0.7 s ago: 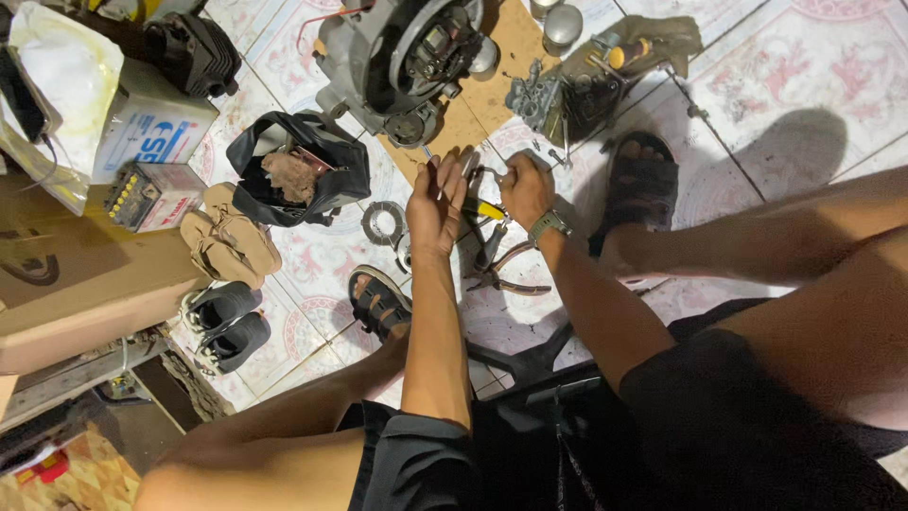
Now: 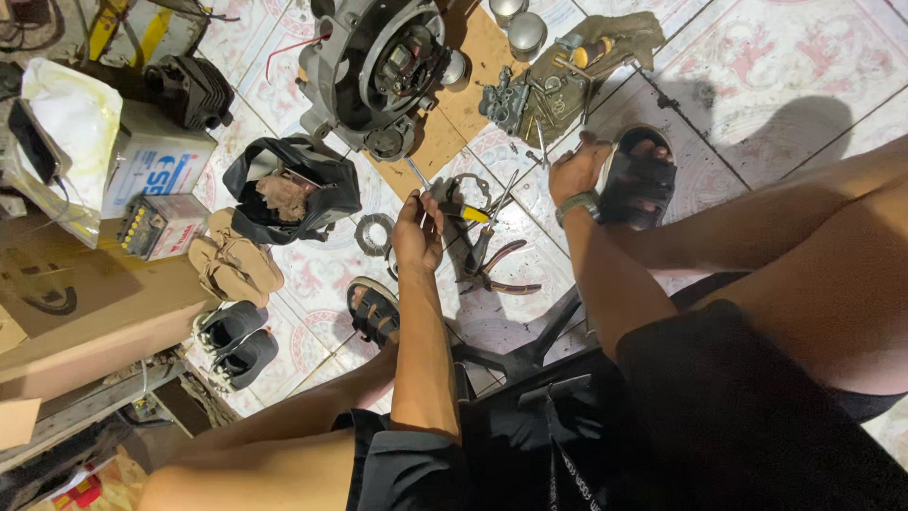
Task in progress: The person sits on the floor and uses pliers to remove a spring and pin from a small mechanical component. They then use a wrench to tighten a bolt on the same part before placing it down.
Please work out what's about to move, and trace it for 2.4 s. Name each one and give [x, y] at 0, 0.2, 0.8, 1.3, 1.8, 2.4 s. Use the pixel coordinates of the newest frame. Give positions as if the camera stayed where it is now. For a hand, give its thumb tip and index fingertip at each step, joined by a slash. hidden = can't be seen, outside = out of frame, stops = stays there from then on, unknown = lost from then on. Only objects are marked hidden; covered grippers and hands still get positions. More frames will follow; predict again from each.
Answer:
thin silver metal pin: [418, 175] [419, 172] [409, 166] [378, 174] stops
small dark slender tool: hidden [558, 143] [476, 159] [409, 173] stops
left hand: [414, 204]/[420, 196] [411, 205]/[417, 197] [389, 199]/[391, 190] [374, 184]/[373, 174] [381, 184]/[376, 169] [380, 178]/[373, 161]
right hand: [570, 148]/[582, 129] [569, 150]/[570, 140] [490, 137]/[492, 136] [399, 174]/[403, 168] [390, 173]/[395, 169] [393, 168]/[397, 163]

